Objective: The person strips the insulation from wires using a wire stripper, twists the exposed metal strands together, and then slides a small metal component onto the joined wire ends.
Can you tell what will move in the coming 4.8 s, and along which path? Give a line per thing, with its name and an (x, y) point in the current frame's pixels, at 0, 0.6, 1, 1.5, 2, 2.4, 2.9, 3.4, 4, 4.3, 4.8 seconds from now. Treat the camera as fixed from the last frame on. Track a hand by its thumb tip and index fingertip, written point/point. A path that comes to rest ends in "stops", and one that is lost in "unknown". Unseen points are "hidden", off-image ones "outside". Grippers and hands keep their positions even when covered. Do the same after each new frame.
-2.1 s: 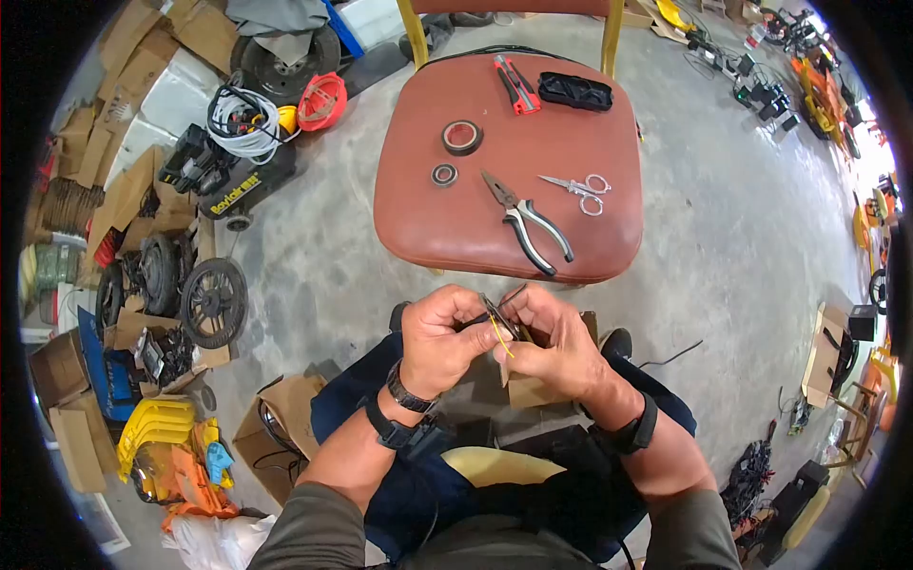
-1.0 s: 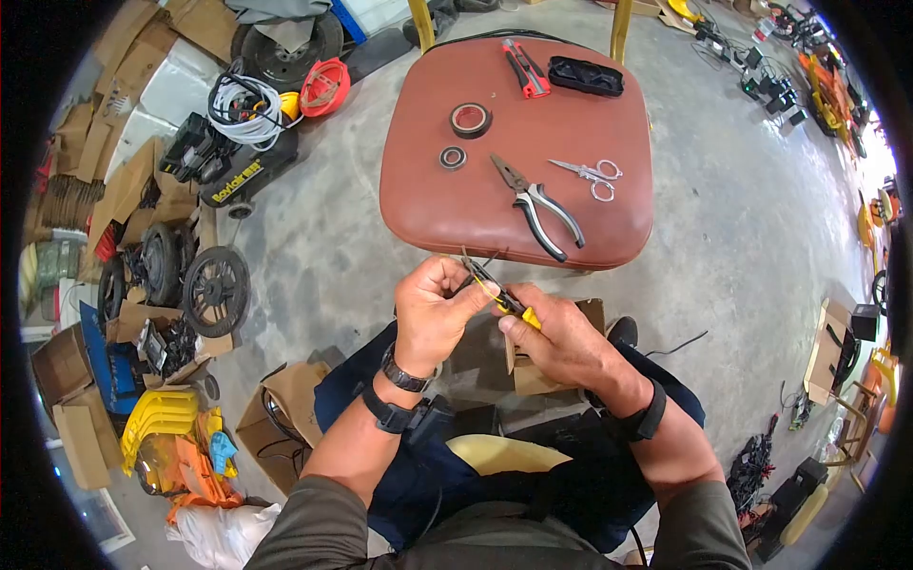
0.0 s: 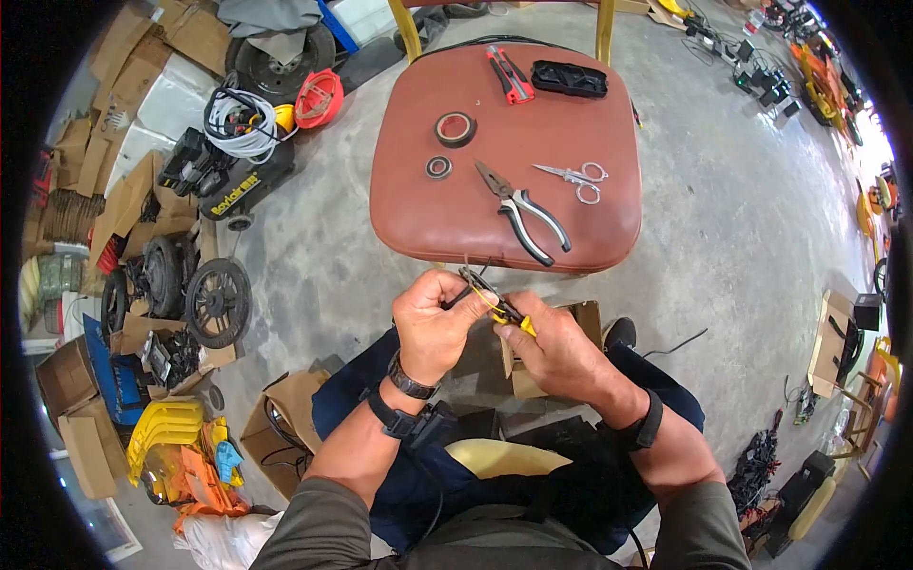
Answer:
left hand: (492, 295)/(468, 298) (495, 301)/(469, 303) (496, 301)/(476, 302) (479, 298)/(472, 292) (480, 296)/(475, 291) (485, 293)/(476, 290) (481, 287)/(474, 294) (477, 283)/(473, 290) (495, 293)/(474, 293) stops
right hand: (510, 334)/(509, 311) (519, 324)/(513, 295) (504, 344)/(507, 313) (503, 345)/(511, 289) (505, 333)/(509, 295) (510, 327)/(510, 309) (505, 333)/(507, 286) (504, 331)/(503, 287) (500, 337)/(503, 313) stops

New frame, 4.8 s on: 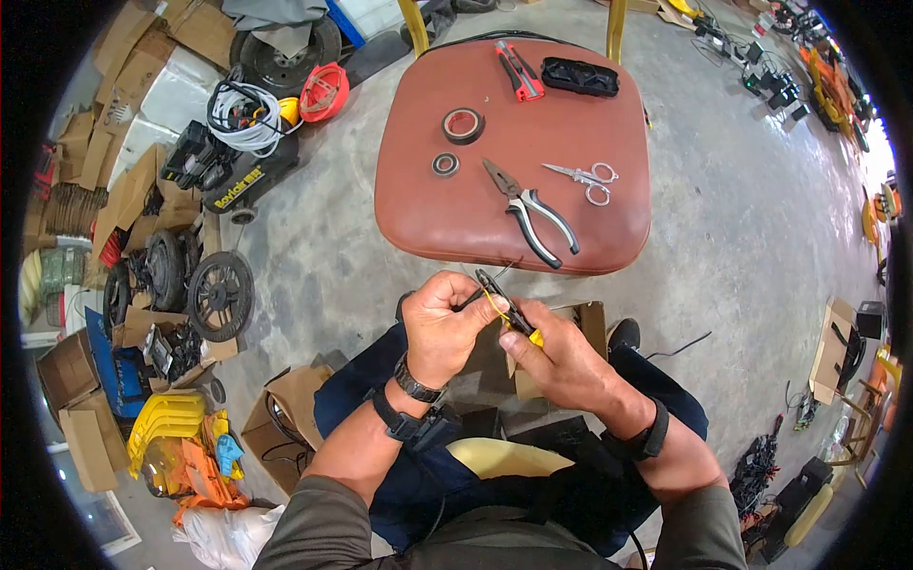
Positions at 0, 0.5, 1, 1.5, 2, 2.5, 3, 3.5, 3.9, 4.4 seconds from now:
yellow-handled wire stripper: (515, 316) (524, 339) (532, 360) (541, 396) (542, 398) (541, 410) (562, 376) (542, 384) (539, 362) (569, 358)
short black cable with yellow and white wires: (476, 294) (491, 332) (497, 357) (508, 400) (511, 404) (515, 414) (495, 344) (499, 329) (507, 328) (510, 319)
left hand: (505, 301)/(482, 300) (513, 344)/(501, 331) (508, 373)/(497, 358) (514, 414)/(509, 399) (517, 417)/(510, 402) (518, 429)/(508, 413) (506, 358)/(490, 351) (514, 342)/(499, 338) (524, 340)/(510, 336) (528, 329)/(511, 331)
right hand: (505, 341)/(504, 314) (507, 355)/(509, 335) (513, 386)/(515, 354) (525, 424)/(529, 393) (526, 429)/(531, 397) (533, 436)/(540, 408) (545, 397)/(553, 375) (535, 396)/(533, 381) (539, 379)/(536, 370) (552, 343)/(557, 342)

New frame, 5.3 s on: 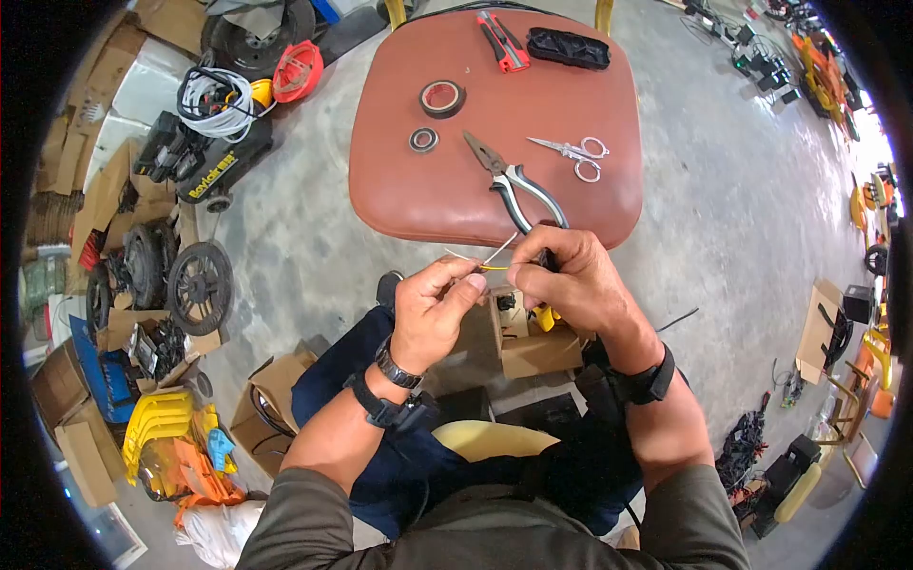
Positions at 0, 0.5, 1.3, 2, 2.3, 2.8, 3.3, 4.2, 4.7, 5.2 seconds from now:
yellow-handled wire stripper: (544, 292) (513, 277) (475, 228) (513, 226) (534, 218) (534, 214) (494, 251) (491, 257) (495, 268) (488, 274)
short black cable with yellow and white wires: (476, 269) (450, 270) (425, 264) (467, 286) (468, 278) (467, 274) (435, 259) (435, 255) (437, 256) (439, 271)
left hand: (482, 283)/(481, 271) (464, 279)/(454, 278) (454, 272)/(438, 263) (480, 291)/(472, 283) (480, 287)/(474, 276) (469, 280)/(468, 273) (434, 265)/(437, 262) (437, 260)/(437, 256) (442, 261)/(441, 257) (450, 281)/(443, 266)
right hand: (517, 275)/(517, 280) (499, 237)/(486, 232) (467, 248)/(445, 232) (478, 268)/(474, 238) (489, 251)/(489, 225) (493, 245)/(492, 225) (480, 275)/(482, 269) (486, 284)/(490, 274) (488, 293)/(489, 259) (502, 297)/(491, 242)

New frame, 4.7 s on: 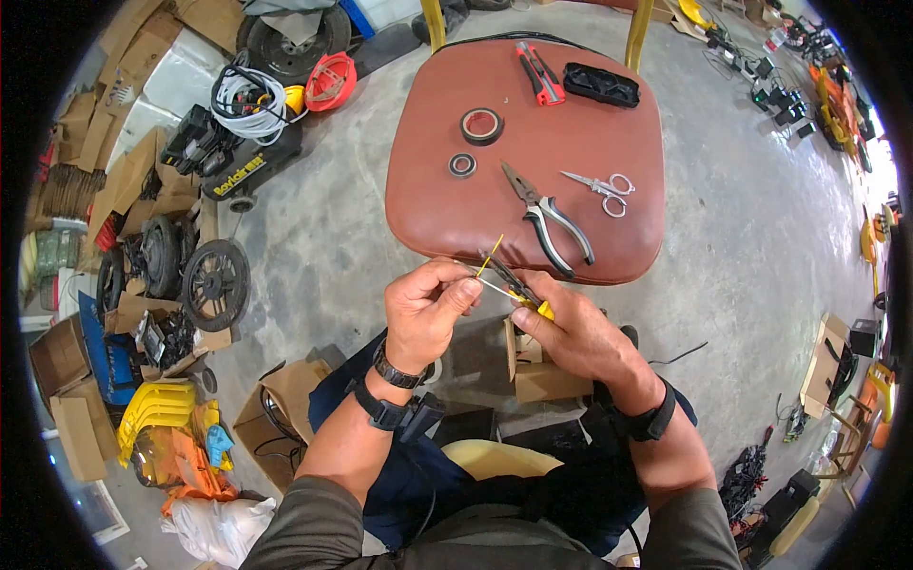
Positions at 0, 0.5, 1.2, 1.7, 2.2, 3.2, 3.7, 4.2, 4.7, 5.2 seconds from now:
yellow-handled wire stripper: (525, 294) (519, 299) (516, 310) (516, 318) (516, 321) (526, 311) stops
short black cable with yellow and white wires: (472, 278) (474, 293) (475, 309) (485, 326) (488, 327) (497, 306) stops
left hand: (477, 284)/(476, 280) (483, 302)/(477, 288) (486, 318)/(482, 296) (496, 325)/(493, 301) (499, 325)/(496, 304) (504, 311)/(500, 306) (504, 306)/(497, 309) (505, 306)/(499, 308) (512, 315)/(502, 305) (519, 314)/(499, 309)
right hand: (518, 316)/(520, 284) (530, 321)/(525, 269) (545, 316)/(530, 268) (543, 322)/(527, 273) (539, 328)/(521, 278) (529, 342)/(521, 310) (527, 342)/(523, 312) (528, 343)/(522, 307) (527, 335)/(528, 303) (522, 337)/(527, 315)

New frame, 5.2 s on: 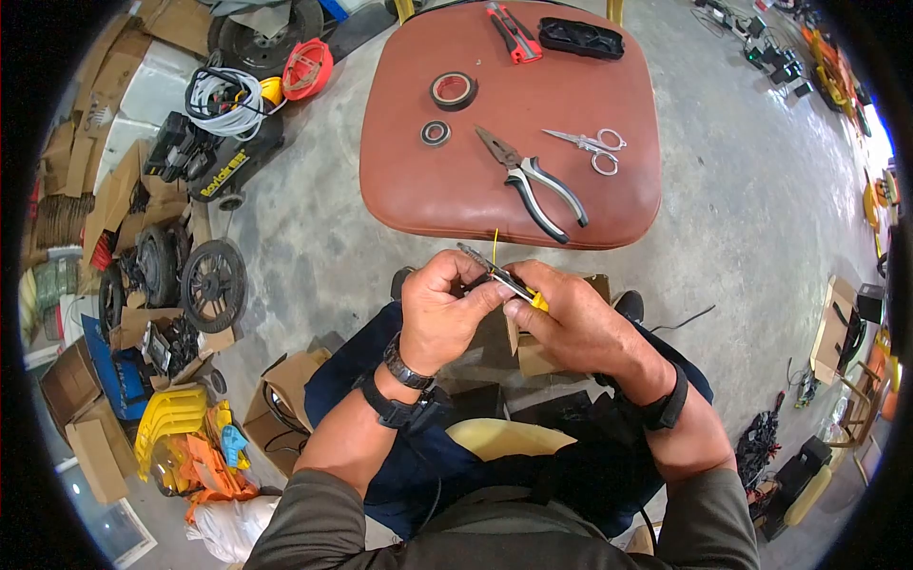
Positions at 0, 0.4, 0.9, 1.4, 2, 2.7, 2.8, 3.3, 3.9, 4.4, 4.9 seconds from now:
yellow-handled wire stripper: (512, 282) (511, 283) (512, 285) (515, 281) (530, 262) (525, 282) (524, 282) (519, 282) stops
left hand: (506, 288)/(484, 284) (505, 289)/(482, 289) (506, 290)/(483, 289) (504, 285)/(467, 299) (486, 281)/(489, 271) (495, 280)/(490, 271) (495, 281)/(489, 271) (500, 284)/(489, 272) (502, 286)/(484, 275) stops
right hand: (510, 313)/(515, 289) (510, 312)/(515, 290) (510, 312)/(515, 291) (510, 312)/(511, 286) (523, 288)/(526, 273) (521, 307)/(523, 279) (521, 308)/(524, 280) (517, 310)/(525, 285) (516, 280)/(511, 308) (510, 297)/(509, 309) (512, 306)/(518, 306)

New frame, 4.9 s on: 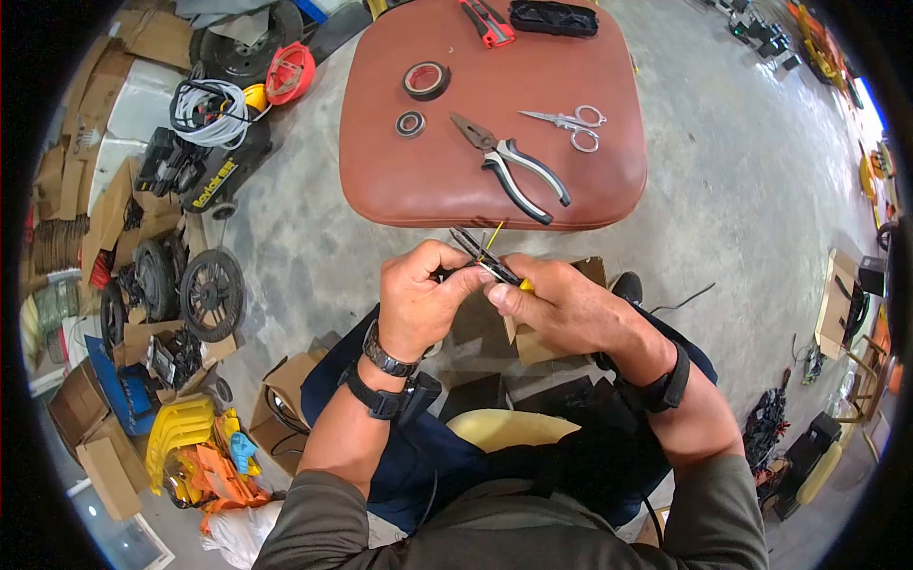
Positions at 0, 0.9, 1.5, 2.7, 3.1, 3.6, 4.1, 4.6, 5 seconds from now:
yellow-handled wire stripper: (499, 269) (497, 266) (498, 262) (593, 250) (581, 308) (562, 346) (569, 333) (638, 190) (563, 131)
short black cable with yellow and white wires: (464, 266) (460, 267) (455, 265) (433, 281) (467, 282) (508, 314) (477, 295) (475, 301) (465, 264)
left hand: (483, 272)/(466, 270) (483, 267)/(462, 266) (481, 264)/(452, 271) (478, 264)/(444, 290) (506, 279)/(495, 275) (547, 330)/(550, 326) (530, 306)/(515, 315) (514, 311)/(510, 294) (479, 277)/(491, 260)
right hand: (495, 292)/(504, 293) (494, 288)/(504, 287) (493, 283)/(498, 280) (593, 270)/(577, 251) (576, 341)/(580, 318) (582, 354)/(570, 337) (596, 347)/(580, 325) (631, 213)/(629, 182) (568, 167)/(575, 116)

